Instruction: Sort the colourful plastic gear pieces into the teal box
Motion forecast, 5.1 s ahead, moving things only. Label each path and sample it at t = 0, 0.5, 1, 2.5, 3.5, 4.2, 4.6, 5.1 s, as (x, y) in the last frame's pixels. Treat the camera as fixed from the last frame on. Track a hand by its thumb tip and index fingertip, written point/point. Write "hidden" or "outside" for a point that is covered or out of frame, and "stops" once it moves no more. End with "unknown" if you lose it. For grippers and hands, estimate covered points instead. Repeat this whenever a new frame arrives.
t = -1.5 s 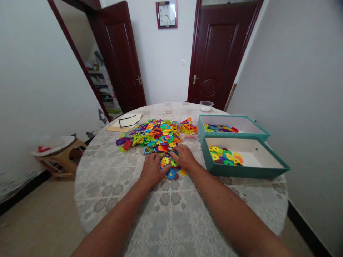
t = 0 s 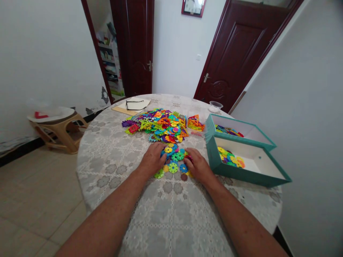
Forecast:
large light blue gear: hidden hidden (164, 157) (170, 156) (164, 150) (166, 155) (171, 158) (198, 141)
red gear piece: (188, 158) (189, 161) (190, 155) hidden hidden hidden (182, 160) (195, 150)
left hand: (164, 154)/(168, 147) (152, 148)/(157, 143) (162, 158)/(166, 152) (169, 158)/(171, 152) (166, 150)/(164, 147) (169, 154)/(168, 150) (172, 159)/(173, 155) (163, 147)/(164, 143)
right hand: (187, 159)/(183, 150) (188, 163)/(188, 158) (193, 155)/(189, 155) (178, 160)/(178, 157) (187, 155)/(183, 156) (185, 154)/(184, 158) (175, 163)/(176, 160) (202, 145)/(200, 142)

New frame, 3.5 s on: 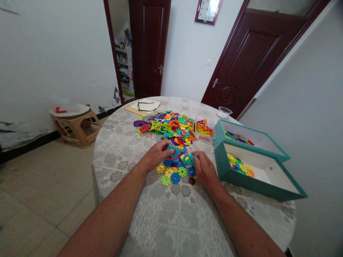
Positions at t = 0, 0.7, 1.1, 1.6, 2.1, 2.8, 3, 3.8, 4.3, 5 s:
large light blue gear: (174, 151) (176, 156) (181, 159) (208, 145) (246, 136) hidden hidden hidden hidden hidden
red gear piece: hidden hidden (190, 163) (205, 153) (244, 136) hidden hidden hidden hidden hidden
left hand: (177, 151)/(174, 148) (180, 155)/(178, 152) (182, 161)/(183, 156) (174, 148)/(175, 144) (170, 164)/(174, 154) (174, 166)/(174, 156) (176, 167)/(177, 158) (173, 161)/(178, 156) (176, 155)/(175, 154) (176, 148)/(174, 149)
right hand: (196, 158)/(192, 158) (195, 156)/(193, 160) (184, 165)/(185, 161) (212, 149)/(210, 146) (248, 132)/(248, 128) (182, 161)/(186, 153) (184, 163)/(187, 156) (187, 164)/(182, 156) (190, 158)/(185, 156) (188, 157)/(187, 153)

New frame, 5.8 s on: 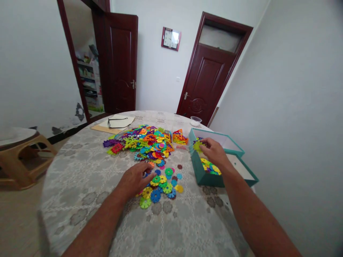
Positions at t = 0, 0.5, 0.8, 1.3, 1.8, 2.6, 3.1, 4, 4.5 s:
bunch of yellow and green gears: hidden hidden hidden hidden hidden (159, 175) (167, 168) (212, 148) (217, 149)
left hand: (155, 174)/(152, 173) (151, 198)/(153, 174) (154, 211)/(159, 176) (163, 192)/(162, 173) (161, 169)/(164, 164) (151, 176)/(154, 173) (150, 170)/(153, 169) (148, 169)/(150, 165) (149, 170)/(151, 165)
right hand: (201, 146)/(199, 143) (190, 169)/(187, 162) (172, 199)/(174, 175) (166, 177)/(170, 165) (170, 174)/(162, 164) (158, 180)/(157, 168) (167, 170)/(165, 169) (209, 148)/(209, 147) (215, 148)/(212, 149)

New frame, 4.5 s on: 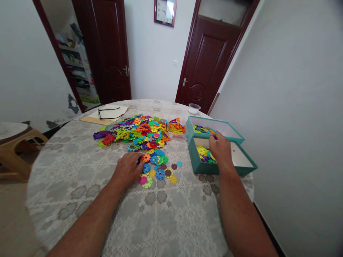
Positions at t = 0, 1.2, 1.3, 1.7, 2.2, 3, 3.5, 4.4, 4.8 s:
bunch of blue and orange gears: hidden (152, 167) (152, 167) (153, 167) (152, 165) (155, 166) (154, 168) (194, 147) (210, 136)
left hand: (143, 161)/(144, 156) (145, 168)/(153, 159) (145, 166)/(152, 157) (148, 165)/(153, 159) (145, 164)/(148, 160) (147, 169)/(149, 167) (143, 165)/(149, 160) (147, 165)/(149, 158) (146, 161)/(146, 151)
right hand: (212, 136)/(210, 137) (152, 173)/(154, 163) (153, 172)/(153, 162) (157, 169)/(151, 159) (155, 169)/(153, 162) (154, 170)/(153, 163) (153, 171)/(154, 168) (190, 136)/(194, 139) (208, 134)/(209, 135)

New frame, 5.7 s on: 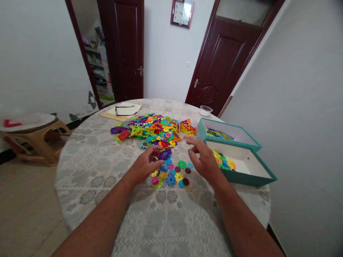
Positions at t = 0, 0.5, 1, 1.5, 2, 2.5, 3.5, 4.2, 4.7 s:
large purple gear: (165, 154) (194, 137) hidden hidden hidden hidden hidden hidden hidden
stack of yellow and green gears: hidden hidden (154, 172) (154, 172) (157, 183) (155, 183) (154, 182) (154, 184) (167, 169)
stack of blue and brown gears: hidden hidden hidden (188, 167) (183, 182) (183, 185) (183, 183) (182, 183) (181, 180)
left hand: (163, 162)/(162, 151) (157, 165)/(158, 159) (155, 178)/(159, 170) (152, 175)/(156, 173) (153, 189)/(161, 180) (152, 191)/(158, 182) (153, 190)/(155, 185) (156, 190)/(155, 186) (169, 172)/(169, 173)
right hand: (190, 152)/(185, 143) (195, 140)/(193, 134) (199, 157)/(196, 151) (189, 168)/(188, 166) (183, 183)/(182, 179) (184, 189)/(184, 184) (185, 189)/(179, 181) (183, 188)/(180, 187) (177, 171)/(175, 173)

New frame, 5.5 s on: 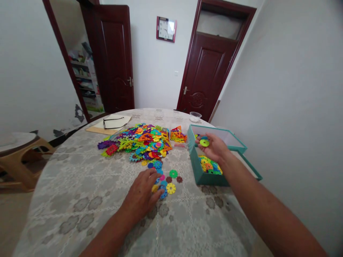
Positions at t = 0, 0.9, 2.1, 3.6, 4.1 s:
stack of yellow, brown and blue gears: (171, 188) (171, 188) (171, 187) (166, 193) (162, 190)
left hand: (161, 189)/(162, 177) (158, 197)/(160, 187) (155, 192)/(154, 184) (143, 192)/(149, 188) (151, 195)/(154, 190)

